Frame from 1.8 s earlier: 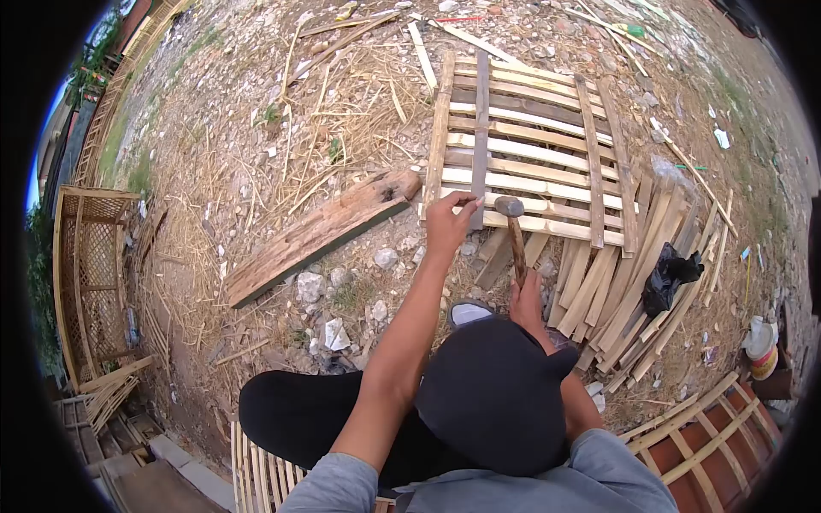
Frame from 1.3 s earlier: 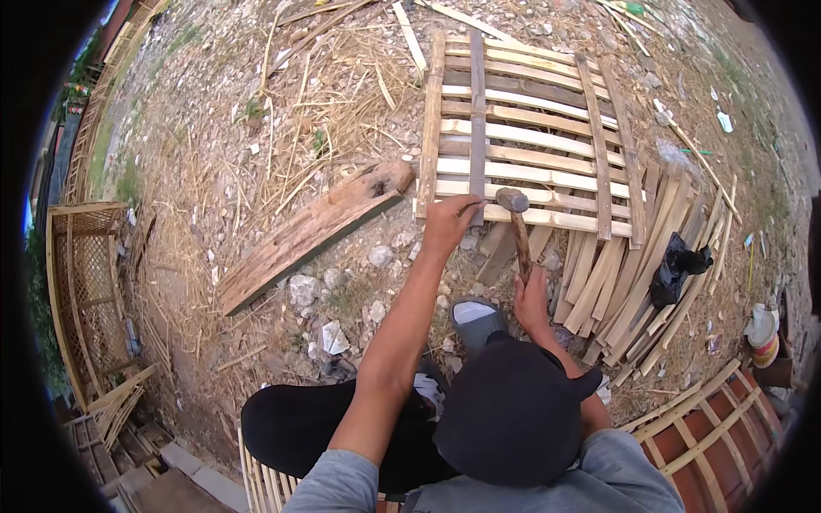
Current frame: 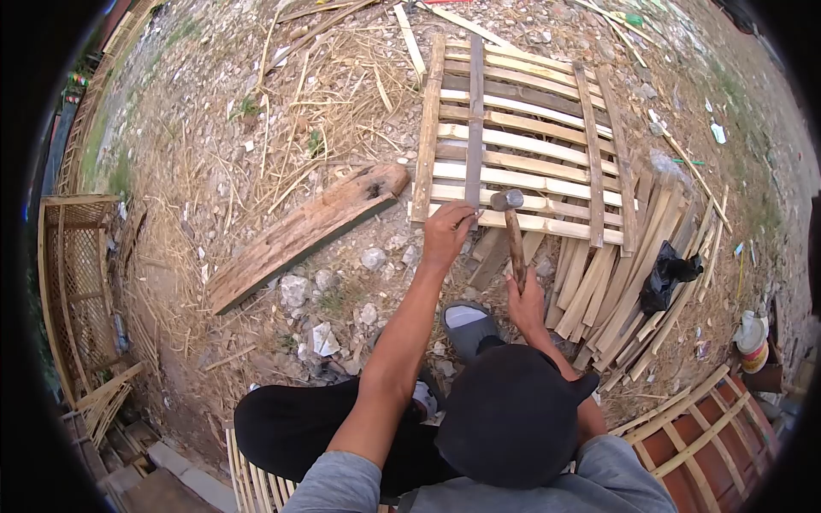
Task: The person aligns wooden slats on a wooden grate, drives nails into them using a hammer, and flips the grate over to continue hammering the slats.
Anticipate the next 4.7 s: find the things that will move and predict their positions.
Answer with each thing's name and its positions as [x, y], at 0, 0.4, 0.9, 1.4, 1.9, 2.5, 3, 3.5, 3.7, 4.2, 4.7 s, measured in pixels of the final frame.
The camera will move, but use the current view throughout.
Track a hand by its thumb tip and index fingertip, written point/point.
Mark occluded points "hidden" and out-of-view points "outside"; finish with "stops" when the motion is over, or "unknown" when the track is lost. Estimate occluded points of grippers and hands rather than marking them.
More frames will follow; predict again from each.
hammer with wooden handle: [512, 226] [510, 225] [516, 225] [504, 227] [496, 232] [502, 236] [507, 237] [498, 241] [498, 240] [508, 241] [494, 238]

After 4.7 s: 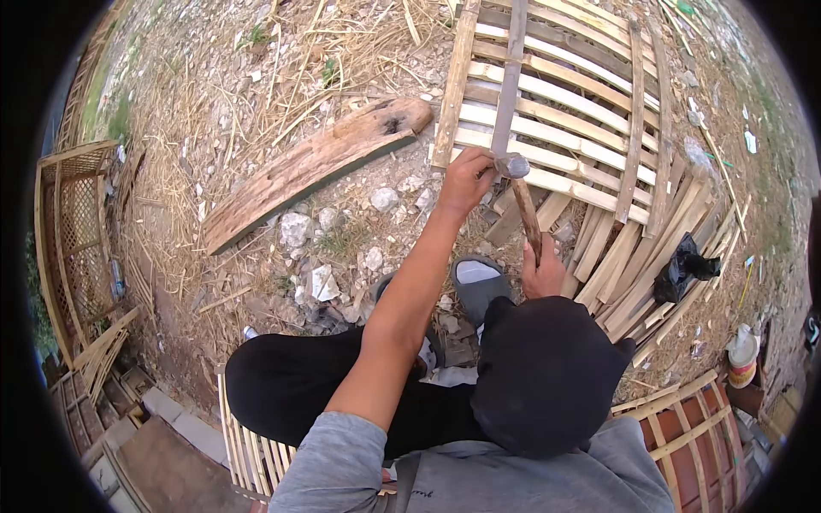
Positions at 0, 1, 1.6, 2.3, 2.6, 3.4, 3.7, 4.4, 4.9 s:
hammer with wooden handle: [521, 194] [541, 168] [536, 159] [535, 161] [536, 160] [537, 161] [537, 160] [539, 159] [531, 192]
left hand: [497, 169]/[498, 163] [500, 169]/[498, 164] [504, 176]/[501, 154] [509, 151]/[497, 111] [508, 151]/[502, 110] [511, 159]/[512, 114] [511, 159]/[512, 114] [506, 142]/[463, 75] [504, 142]/[462, 72]
right hand: [526, 246]/[538, 235] [533, 220]/[540, 219] [526, 208]/[537, 209] [526, 208]/[536, 207] [527, 206]/[537, 207] [527, 208]/[535, 210] [527, 208]/[535, 210] [530, 209]/[537, 210] [538, 242]/[548, 234]

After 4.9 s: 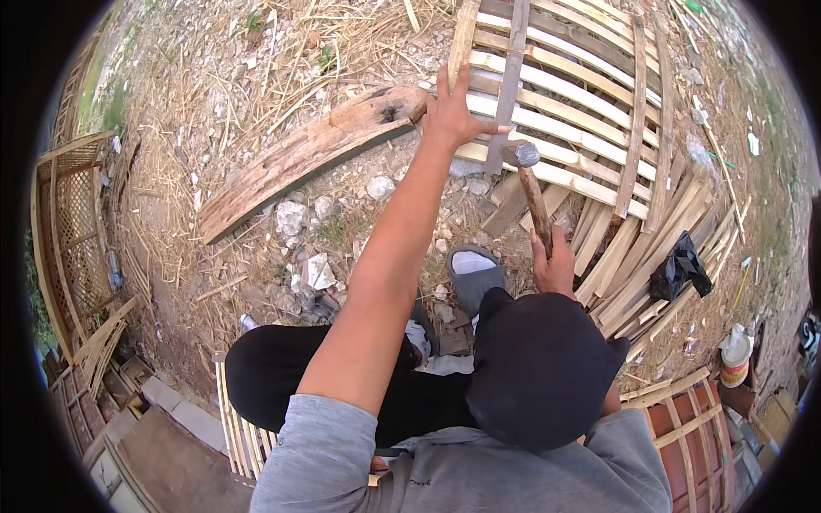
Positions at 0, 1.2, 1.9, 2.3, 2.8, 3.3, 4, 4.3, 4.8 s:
hammer with wooden handle: [530, 185] [543, 167] [526, 179] [564, 195] [550, 177] [579, 195] [519, 179] [566, 161] [569, 257]
left hand: [503, 133]/[462, 61] [499, 134]/[462, 65] [503, 136]/[460, 66] [499, 129]/[458, 63] [500, 129]/[458, 61] [500, 129]/[458, 61] [502, 125]/[458, 58] [500, 125]/[459, 60] [509, 101]/[456, 46]
right hand: [535, 236]/[546, 228] [545, 229]/[558, 212] [537, 232]/[550, 220] [543, 231]/[555, 223] [542, 230]/[552, 217] [548, 229]/[560, 219] [529, 231]/[539, 224] [552, 225]/[561, 215] [546, 335]/[551, 329]

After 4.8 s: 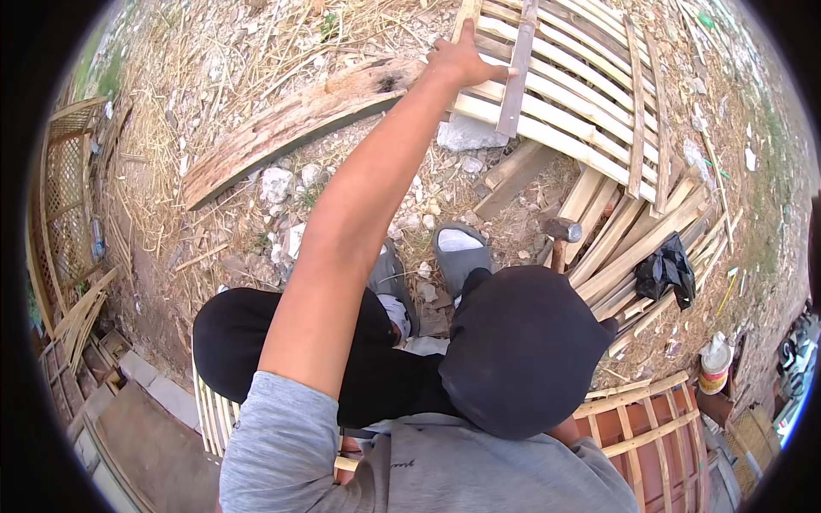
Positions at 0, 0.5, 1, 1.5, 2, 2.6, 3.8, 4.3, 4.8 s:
slatted wooden grate: [571, 80] [617, 72] [702, 98] [674, 72] [608, 66] [595, 80] [596, 108] [607, 133] [580, 176]
left hand: [512, 80]/[463, 23] [570, 1]/outside unknown
right hand: [531, 321]/[536, 315] [518, 327]/[527, 320] [523, 323]/[535, 314] [525, 314]/[539, 303] [524, 311]/[537, 297] [577, 240]/[565, 235] [602, 188]/[606, 171] [639, 216]/[632, 199] [627, 281]/[627, 261]

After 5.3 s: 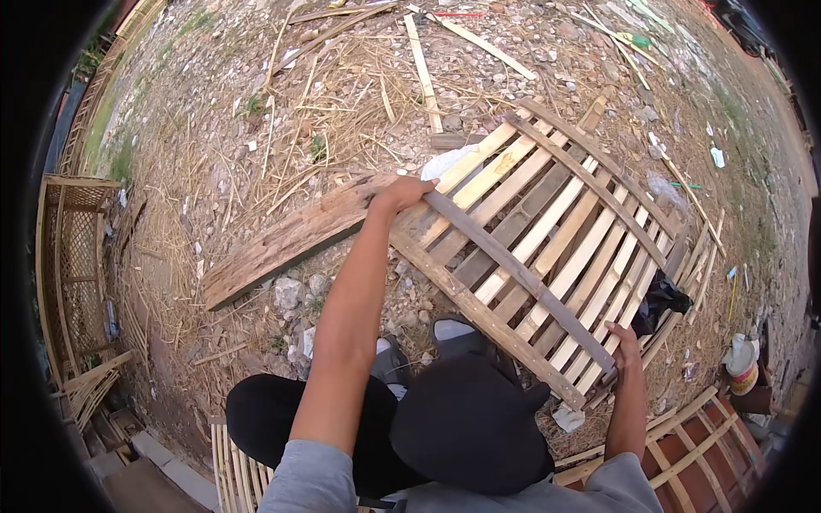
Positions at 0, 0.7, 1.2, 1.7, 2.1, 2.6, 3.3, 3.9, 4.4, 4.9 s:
slatted wooden grate: [544, 244] [540, 239] [515, 167] [471, 170] [474, 161] [466, 150] [464, 151] [429, 144] [414, 140] [413, 138]
left hand: [437, 184]/[423, 193] [396, 206]/[399, 219] [390, 216]/[396, 224] [403, 231]/[409, 239] [449, 244]/[447, 253] [495, 254]/[489, 262] [498, 252]/[491, 255] [473, 239]/[462, 237] [456, 238]/[433, 243] [458, 237]/[437, 216]
right hand: [608, 325]/[608, 309] [619, 289]/[607, 294] [610, 168]/[619, 186] [572, 141]/[588, 124] [523, 270]/[521, 272] [533, 247]/[535, 252] [540, 235]/[541, 239] [521, 218]/[518, 221] [501, 194]/[507, 204] [503, 196]/[510, 205]

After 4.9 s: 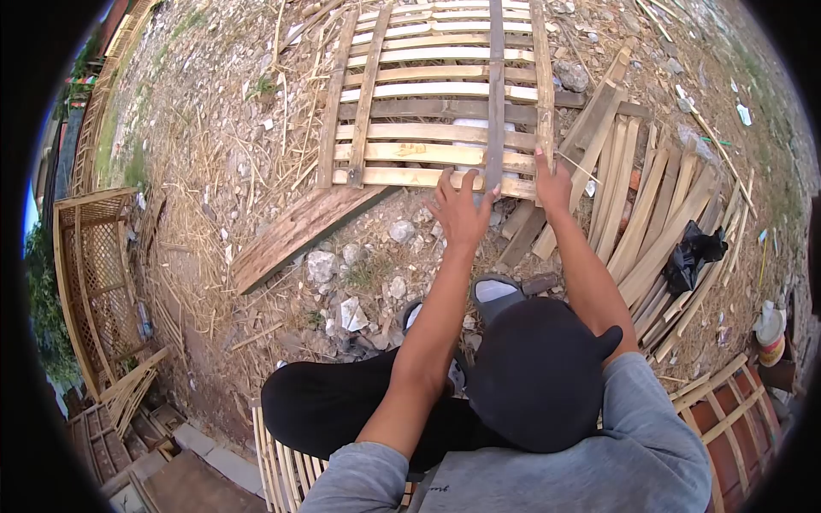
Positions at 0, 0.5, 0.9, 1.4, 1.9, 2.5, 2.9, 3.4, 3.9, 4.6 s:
left hand: [495, 194]/[471, 173] [494, 191]/[480, 175] [498, 194]/[482, 175] [500, 193]/[482, 175] [499, 194]/[480, 175] [502, 195]/[460, 166] [505, 196]/[457, 146] stops
right hand: [539, 150]/[545, 159] [539, 152]/[545, 162] [538, 152]/[543, 161] [539, 152]/[544, 161] [538, 151]/[543, 163] [539, 152]/[542, 162] [540, 150]/[547, 161] [547, 144]/[559, 153] [682, 267]/[689, 259] [682, 270]/[685, 274]

